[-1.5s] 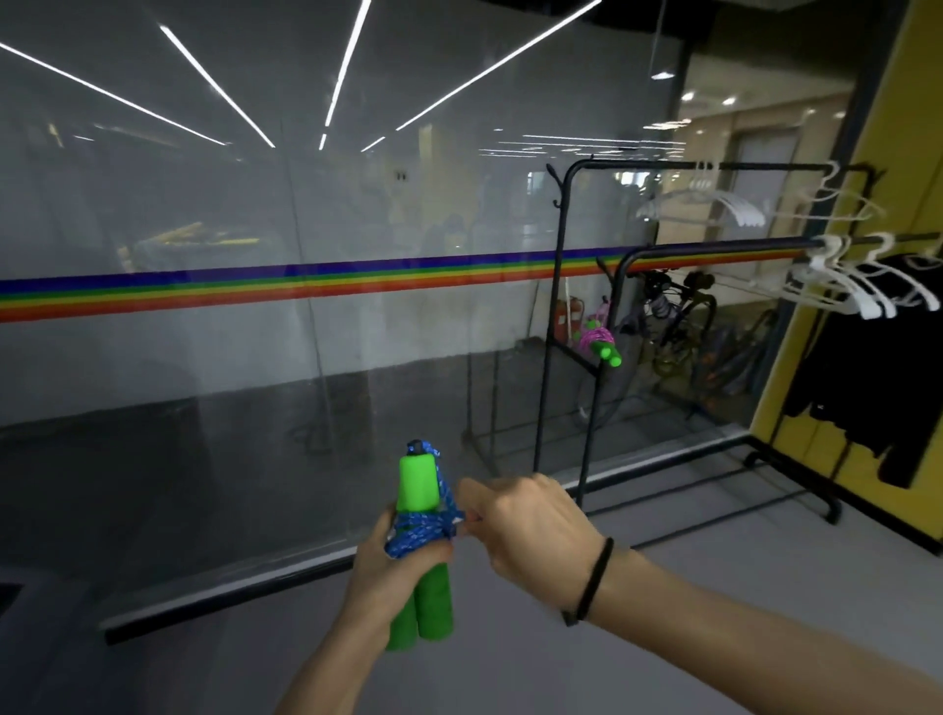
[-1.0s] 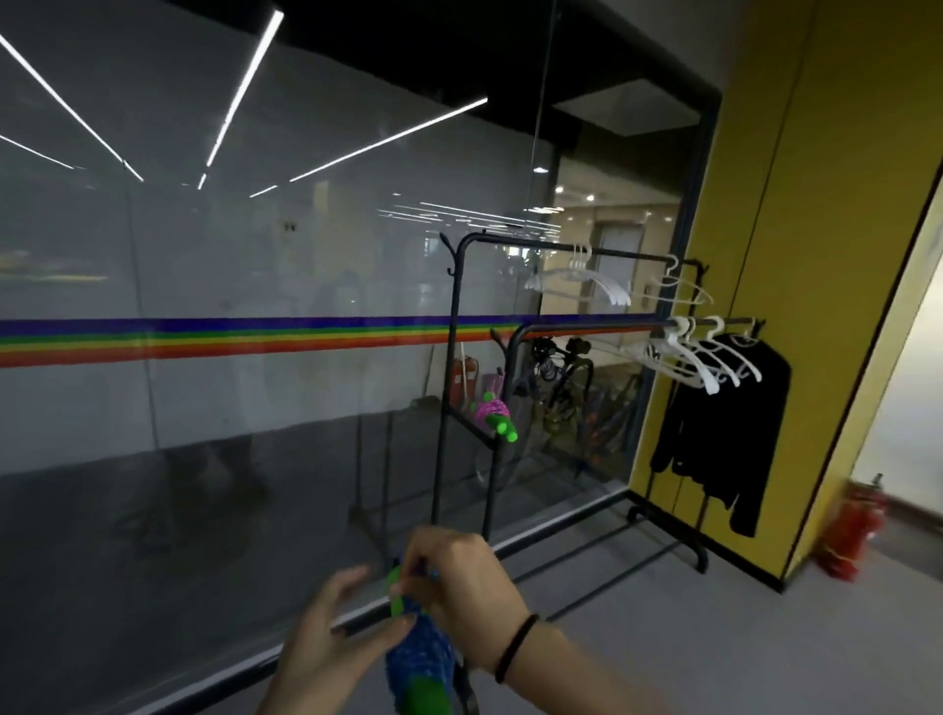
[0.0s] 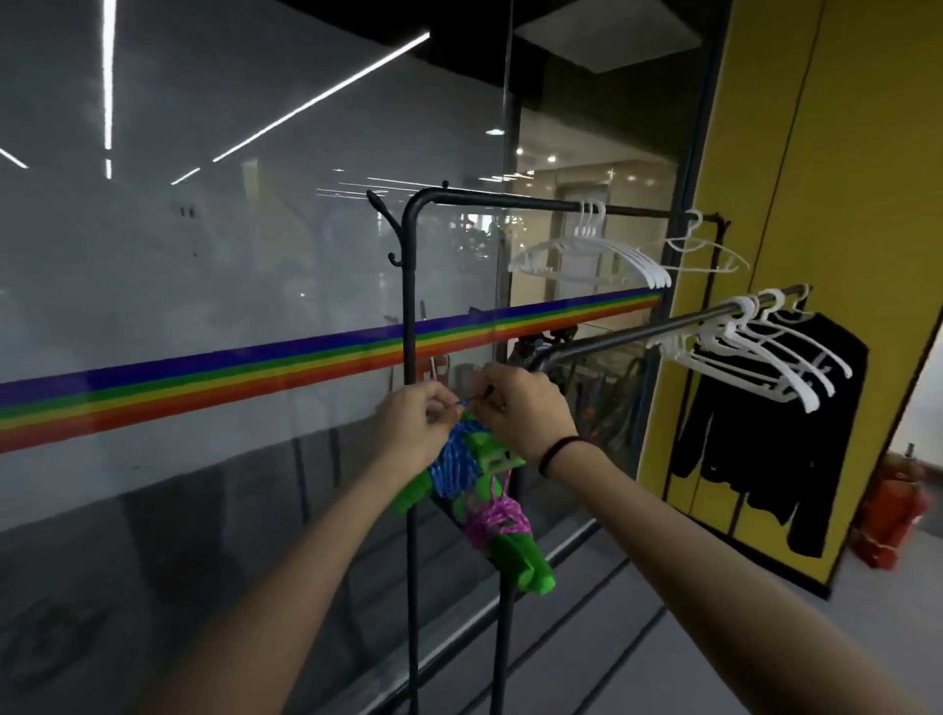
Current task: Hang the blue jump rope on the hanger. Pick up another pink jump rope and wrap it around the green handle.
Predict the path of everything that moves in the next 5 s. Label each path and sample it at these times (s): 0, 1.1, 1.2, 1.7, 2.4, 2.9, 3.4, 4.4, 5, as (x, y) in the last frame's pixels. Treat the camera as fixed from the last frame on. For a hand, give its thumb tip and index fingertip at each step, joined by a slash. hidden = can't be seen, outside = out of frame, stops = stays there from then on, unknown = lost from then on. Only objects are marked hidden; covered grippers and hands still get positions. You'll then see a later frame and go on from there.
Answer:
blue jump rope with green handles: (455, 466) (501, 475) stops
left hand: (461, 403)/(460, 405) (414, 479)/(430, 473) (375, 571)/(398, 565) unknown
right hand: (472, 403)/(476, 393) (509, 426)/(501, 420) (455, 499)/(447, 489) unknown

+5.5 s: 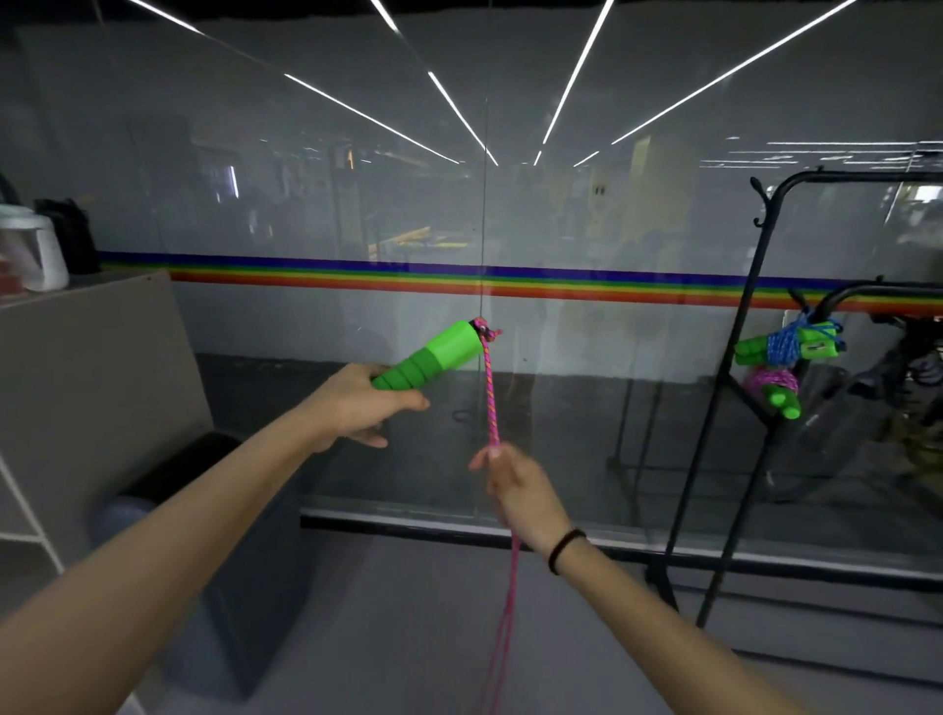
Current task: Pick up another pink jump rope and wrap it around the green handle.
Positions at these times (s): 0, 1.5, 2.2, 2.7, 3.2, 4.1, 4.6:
pink jump rope with green handles: (433, 358) (474, 435) (452, 399) (481, 509) (465, 415) (486, 485) (458, 412)
left hand: (431, 401)/(418, 391) (452, 470)/(441, 432) (459, 440)/(458, 439) (446, 538)/(446, 524) (474, 457)/(469, 457) (467, 522)/(465, 505) (462, 442)/(447, 426)
right hand: (489, 445)/(470, 468) (491, 442)/(492, 438) (483, 435)/(488, 462) (490, 458)/(492, 451) (489, 439)/(488, 471) (482, 459)/(483, 456) (473, 453)/(475, 471)

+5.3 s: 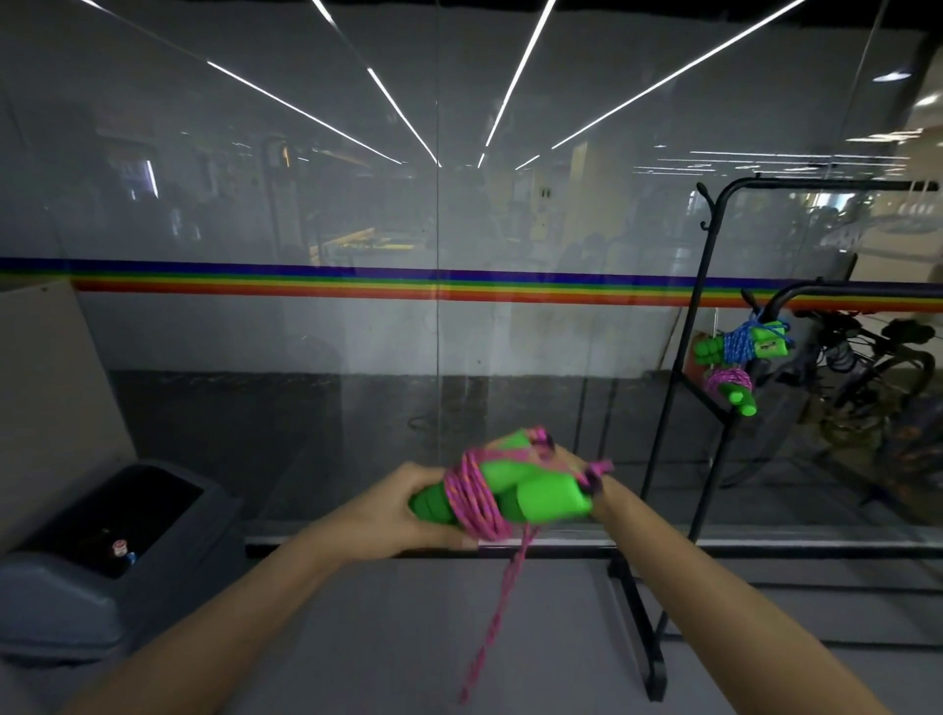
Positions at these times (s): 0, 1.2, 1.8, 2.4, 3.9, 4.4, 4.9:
pink jump rope with green handles: (483, 494) (475, 485) (435, 441) (451, 431) (475, 487) (471, 510) (470, 504)
left hand: (478, 551)/(480, 529) (482, 551)/(474, 531) (453, 480)/(448, 489) (472, 469)/(441, 486) (475, 516)/(448, 478) (471, 539)/(443, 502) (475, 541)/(448, 517)
right hand: (473, 476)/(466, 460) (508, 494)/(485, 490) (507, 491)/(511, 503) (490, 463)/(494, 458) (482, 504)/(496, 497) (481, 525)/(497, 524) (480, 493)/(487, 483)

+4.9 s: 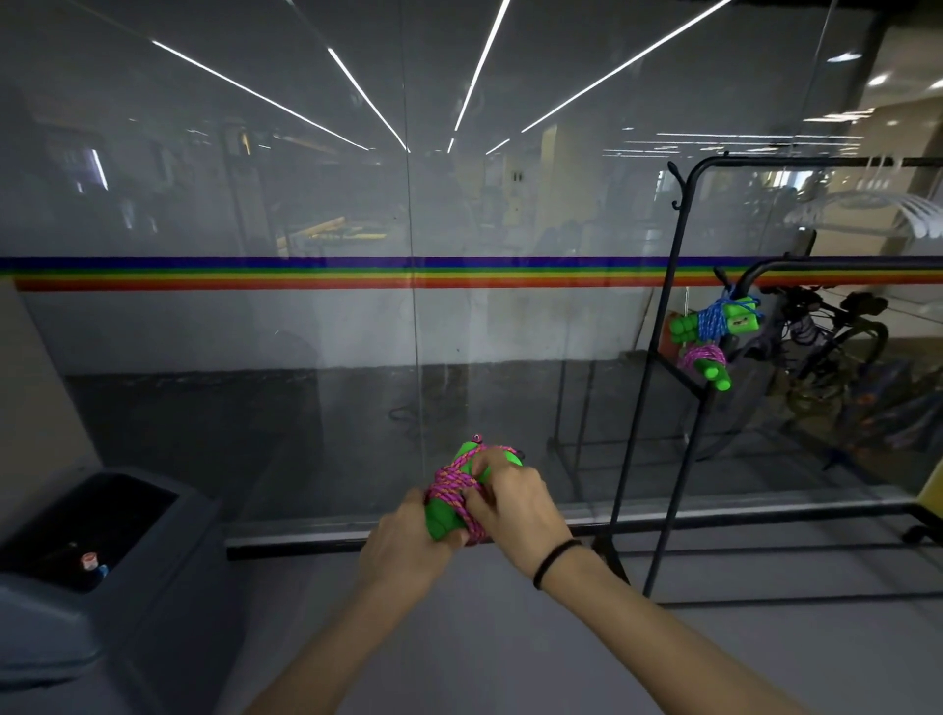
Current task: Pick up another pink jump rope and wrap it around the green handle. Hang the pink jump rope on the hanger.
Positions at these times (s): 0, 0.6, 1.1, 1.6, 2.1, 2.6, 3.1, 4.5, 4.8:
pink jump rope with green handles: (458, 492) (457, 533) (434, 504) (430, 508) (419, 540) (473, 526) (598, 442) (664, 231) (663, 247)
left hand: (465, 529)/(437, 507) (464, 563)/(456, 547) (451, 540)/(448, 539) (444, 561)/(440, 540) (464, 562)/(428, 514) (515, 551)/(489, 492) (596, 421)/(595, 404) (669, 199)/(674, 197) (670, 218)/(673, 217)
right hand: (468, 481)/(475, 471) (483, 519)/(471, 511) (475, 459)/(495, 468) (493, 442)/(499, 460) (417, 508)/(446, 536) (469, 466)/(480, 489) (590, 397)/(597, 393) (684, 192)/(686, 190) (680, 215)/(684, 214)

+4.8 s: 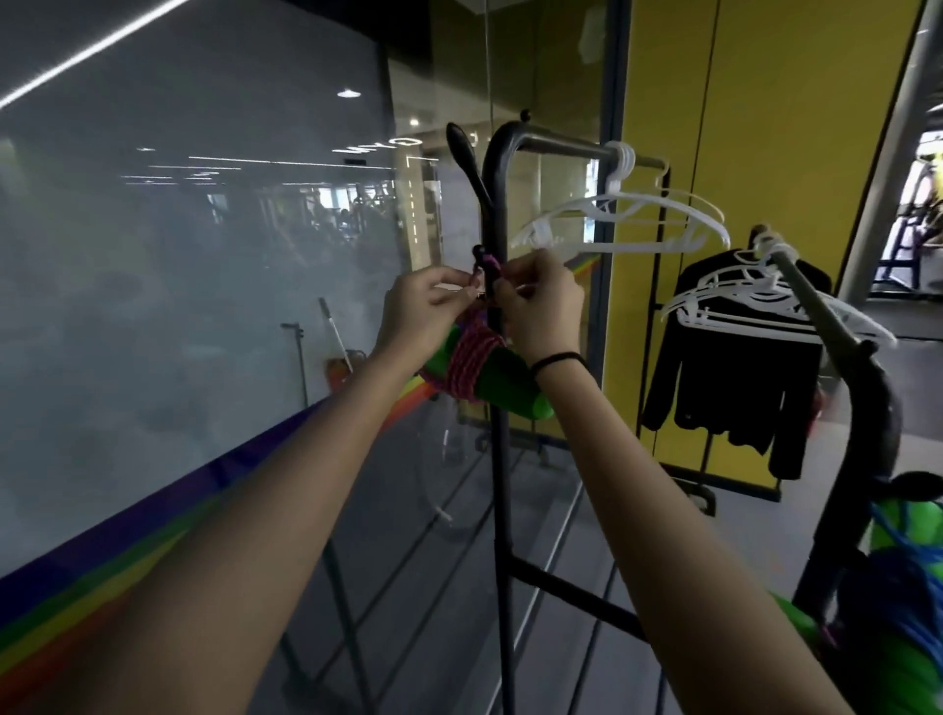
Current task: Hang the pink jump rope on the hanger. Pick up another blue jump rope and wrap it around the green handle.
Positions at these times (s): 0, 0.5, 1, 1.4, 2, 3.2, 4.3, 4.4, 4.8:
pink jump rope with green handles: (473, 361) (574, 401) stops
left hand: (474, 290)/(475, 285) (385, 554)/(412, 543) unknown
right hand: (502, 278)/(508, 274) (448, 467)/(443, 471) unknown

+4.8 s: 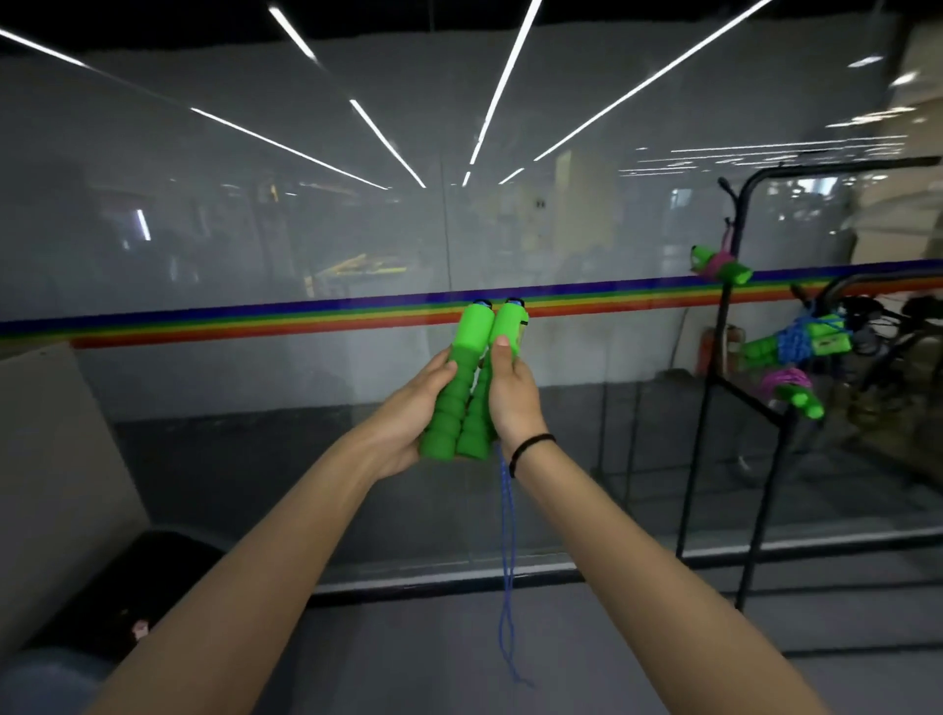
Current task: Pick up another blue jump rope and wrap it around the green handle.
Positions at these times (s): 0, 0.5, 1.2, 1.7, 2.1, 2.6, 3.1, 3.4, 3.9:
blue jump rope with green handles: (474, 379) (574, 387) (585, 457) (600, 474) (553, 411) (588, 494) (544, 412) (548, 436) (587, 503)
left hand: (458, 364)/(478, 342) (594, 441)/(604, 394) (567, 457)/(602, 444) (575, 524)/(597, 479) (563, 452)/(545, 440) (560, 524)/(575, 490) (555, 451)/(546, 448) (540, 475)/(517, 463) (559, 549)/(555, 515)
right hand: (494, 330)/(468, 373) (675, 353)/(629, 365) (587, 491)/(570, 491) (617, 455)/(625, 470) (591, 473)/(584, 497) (597, 444)/(598, 437) (574, 436)/(577, 470) (569, 503)/(599, 512) (568, 458)/(577, 454)

